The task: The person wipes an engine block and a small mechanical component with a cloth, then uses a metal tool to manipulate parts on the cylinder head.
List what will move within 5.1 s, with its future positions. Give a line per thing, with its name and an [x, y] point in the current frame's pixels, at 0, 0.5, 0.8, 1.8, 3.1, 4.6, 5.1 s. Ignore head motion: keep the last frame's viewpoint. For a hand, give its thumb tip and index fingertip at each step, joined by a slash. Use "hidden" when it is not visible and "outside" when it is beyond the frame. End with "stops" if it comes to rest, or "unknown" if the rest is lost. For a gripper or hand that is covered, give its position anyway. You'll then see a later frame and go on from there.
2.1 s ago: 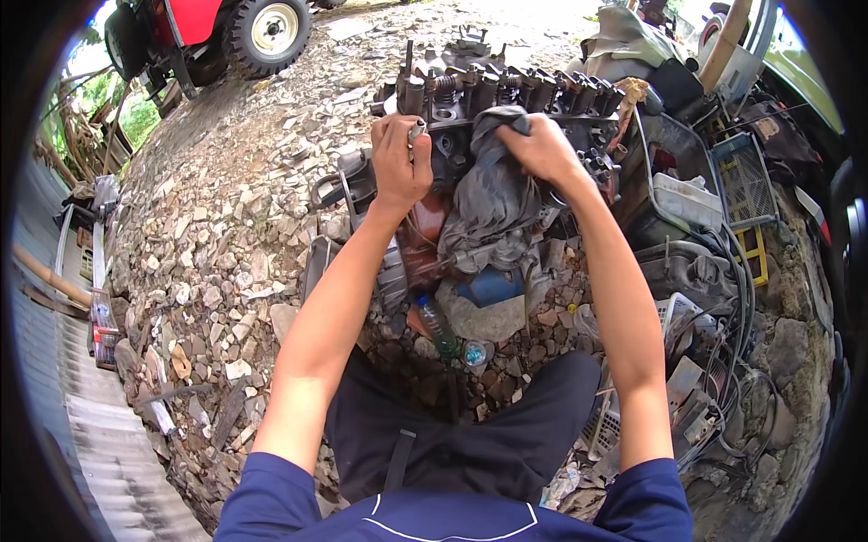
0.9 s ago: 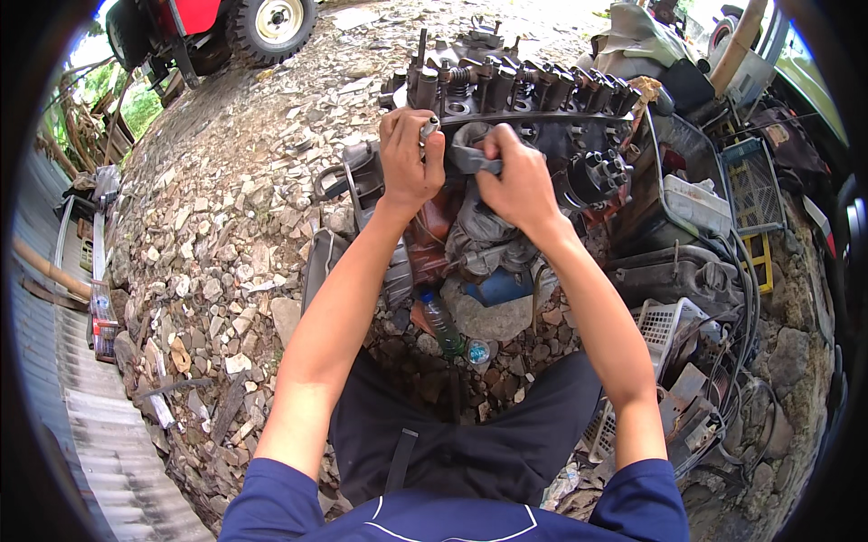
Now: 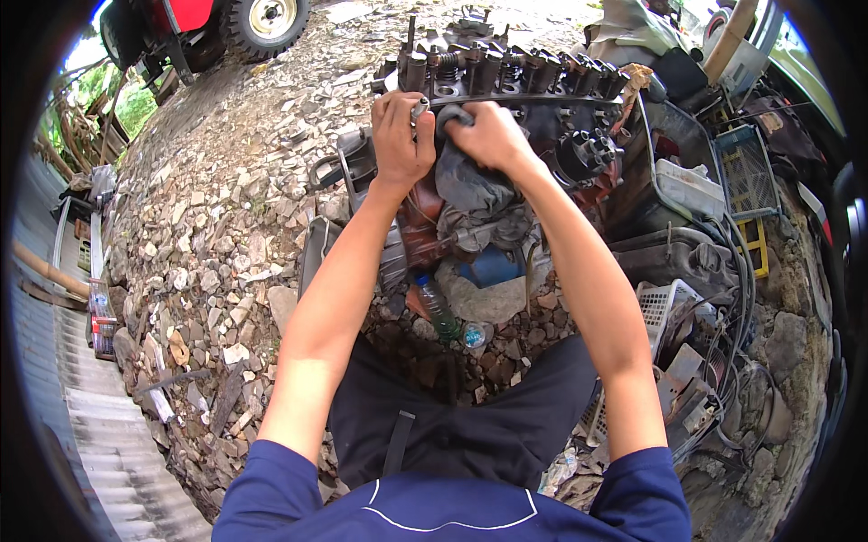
dirty gray cloth: [477, 194] [483, 201] [483, 199] [485, 202] [502, 268] [456, 340] [454, 343]
white spark plug: [419, 110] [416, 110] [415, 110] [416, 112] [408, 93] [449, 350] [443, 349]
left hand: [432, 110]/[422, 108] [431, 111]/[420, 107] [429, 112]/[418, 107] [431, 111]/[420, 109] [410, 101]/[412, 106] [453, 357]/[450, 340] [451, 352]/[447, 341]
right hand: [447, 124]/[462, 117] [449, 150]/[464, 138] [440, 131]/[462, 135] [461, 150]/[476, 145] [545, 309]/[529, 323] [472, 334]/[466, 334] [468, 337]/[464, 336]

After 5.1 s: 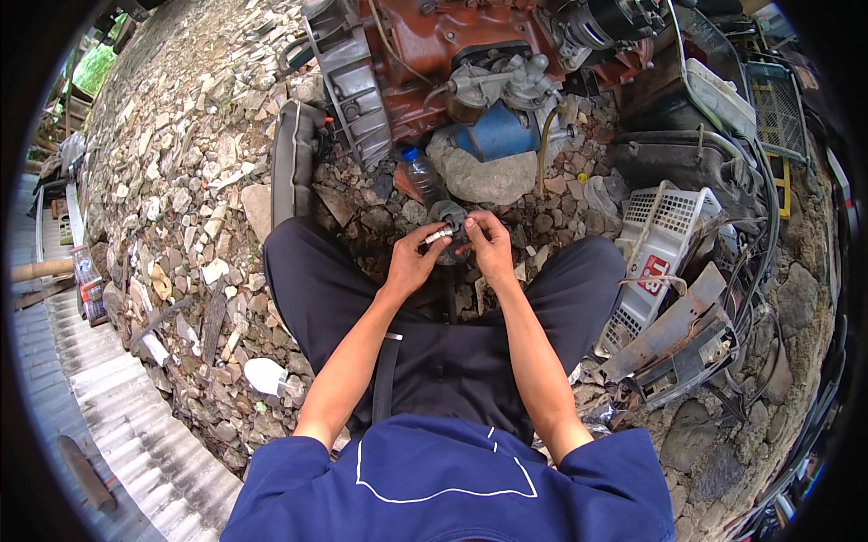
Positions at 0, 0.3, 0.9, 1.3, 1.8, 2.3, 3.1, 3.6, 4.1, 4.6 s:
dirty gray cloth: [450, 229] [443, 230] [450, 245] [452, 246] [445, 241] [446, 246] [439, 259] [434, 245] [440, 263] [442, 268]
white spark plug: [438, 236] [430, 237] [437, 239] [437, 239] [429, 236] [436, 241] [429, 247] [419, 239] [430, 248] [435, 255]
left hand: [447, 240]/[442, 226] [439, 237]/[433, 228] [443, 244]/[439, 233] [445, 242]/[441, 227] [436, 238]/[432, 227] [443, 245]/[439, 233] [430, 233]/[424, 243] [426, 226]/[427, 245] [430, 229]/[421, 247] [437, 239]/[425, 250]
right hand: [468, 221]/[463, 221] [454, 229]/[454, 227] [452, 229]/[453, 235] [460, 220]/[457, 229] [450, 227]/[445, 222] [453, 240]/[454, 229] [444, 246]/[449, 248] [441, 251]/[448, 244] [444, 247]/[446, 252] [448, 243]/[446, 249]

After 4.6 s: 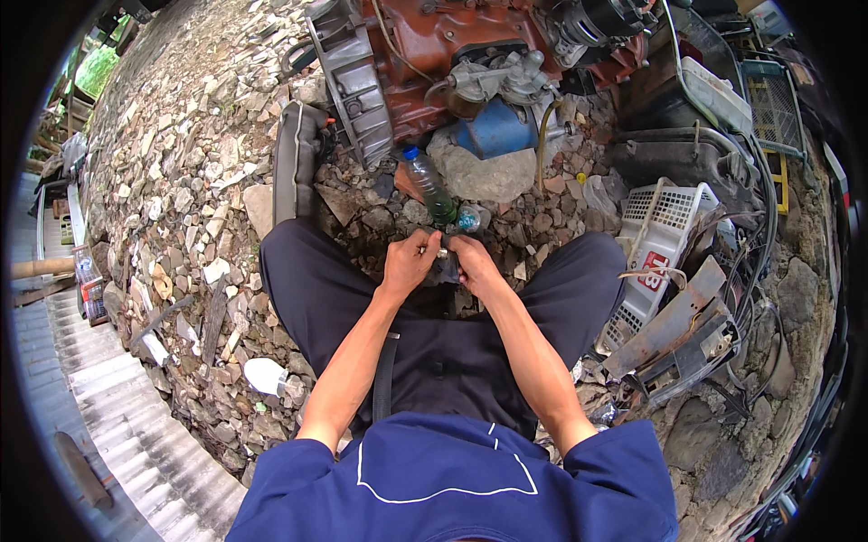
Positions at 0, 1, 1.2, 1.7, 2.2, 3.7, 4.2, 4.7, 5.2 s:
dirty gray cloth: [443, 264] [434, 249] [433, 249] [438, 251] [457, 228] [430, 245] [447, 251] [458, 234] [453, 236]
white spark plug: [437, 251] [422, 239] [424, 238] [428, 241] [429, 239] [421, 235] [444, 222] [443, 220] [444, 237]
left hand: [439, 235]/[427, 246] [421, 221]/[417, 243] [422, 222]/[420, 242] [428, 224]/[425, 245] [421, 220]/[418, 243] [418, 222]/[416, 216] [447, 239]/[439, 229] [440, 231]/[439, 223] [445, 244]/[442, 241]
right hand: [450, 240]/[448, 246] [438, 235]/[441, 231] [439, 232]/[440, 233] [446, 228]/[446, 234] [469, 221]/[462, 231] [433, 234]/[433, 233] [458, 224]/[450, 224] [478, 215]/[464, 209] [450, 231]/[450, 216]

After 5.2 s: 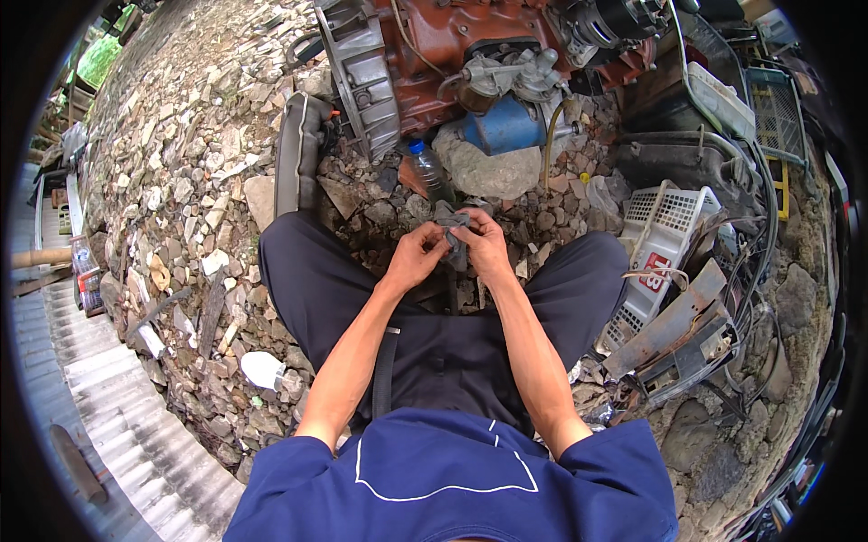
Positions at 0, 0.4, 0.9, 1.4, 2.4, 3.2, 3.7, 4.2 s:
dirty gray cloth: [456, 232] [460, 223] [459, 229] [461, 233] [451, 239] [459, 251] [469, 233] [445, 237]
left hand: [448, 240]/[445, 237] [449, 246]/[445, 233] [440, 227]/[441, 219] [448, 240]/[448, 226] [443, 231]/[444, 214] [449, 240]/[450, 230] [434, 222]/[434, 212] [436, 225]/[434, 217]
right hand: [453, 226]/[454, 212] [465, 215]/[466, 224] [467, 211]/[459, 207] [470, 211]/[470, 215] [457, 229]/[464, 227] [466, 223]/[461, 228] [484, 219]/[480, 210] [456, 234]/[460, 226]

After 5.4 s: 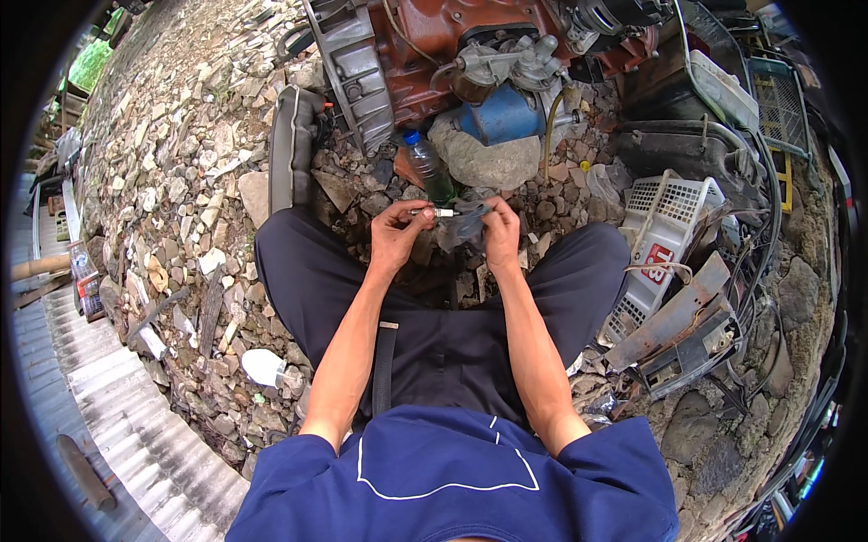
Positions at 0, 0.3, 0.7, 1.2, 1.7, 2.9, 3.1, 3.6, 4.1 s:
dirty gray cloth: [462, 228] [444, 226] [442, 230] [445, 232] [459, 248] [426, 240] [428, 248] [457, 229] [445, 254]
white spark plug: [437, 213] [428, 214] [427, 215] [431, 219] [440, 232] [413, 226] [417, 225] [418, 222] [407, 209]
left hand: [426, 212]/[427, 203] [428, 214]/[426, 205] [428, 215]/[427, 207] [433, 220]/[432, 212] [444, 233]/[444, 224] [415, 208]/[413, 223] [419, 211]/[417, 224] [402, 203]/[407, 217] [387, 194]/[395, 213]
right hand: [482, 213]/[478, 209] [453, 221]/[456, 212] [454, 226]/[458, 218] [452, 226]/[461, 227] [463, 222]/[461, 226] [432, 231]/[433, 226] [431, 231]/[435, 227] [481, 202]/[479, 203] [460, 253]/[465, 247]

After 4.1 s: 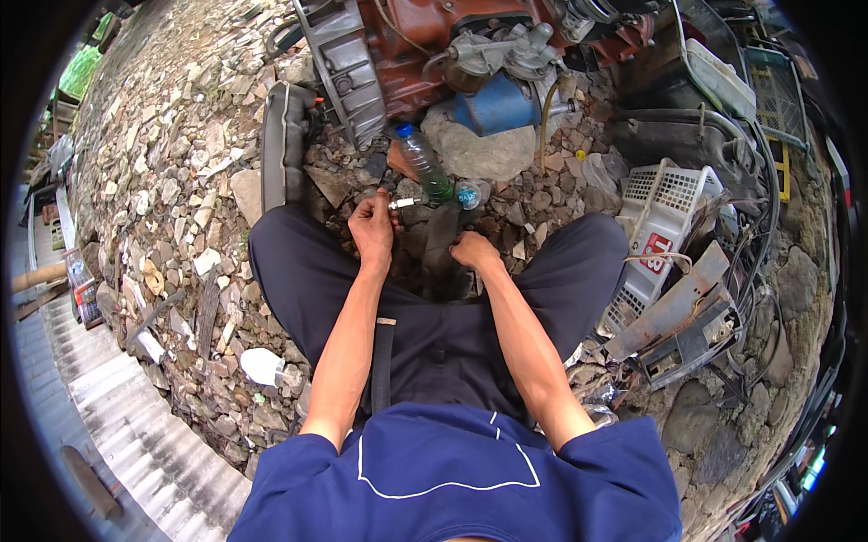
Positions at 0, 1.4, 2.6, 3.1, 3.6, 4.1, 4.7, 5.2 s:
dirty gray cloth: [441, 247] [487, 227] [442, 243] [437, 237] [432, 237] [454, 225] [439, 236] [490, 229]
white spark plug: [400, 203] [435, 208] [433, 222] [427, 219] [422, 219] [422, 214] [428, 221] [451, 217]
left hand: [380, 188]/[388, 207] [417, 182]/[430, 202] [429, 205]/[425, 223] [424, 205]/[420, 223] [419, 203]/[415, 219] [401, 194]/[406, 214] [422, 204]/[421, 211] [404, 203]/[402, 201]
right hand: [455, 245]/[460, 240] [552, 217]/[533, 206] [446, 228]/[448, 223] [441, 227]/[441, 223] [439, 223]/[440, 224] [489, 198]/[484, 195] [446, 213]/[444, 212] [531, 194]/[523, 168]

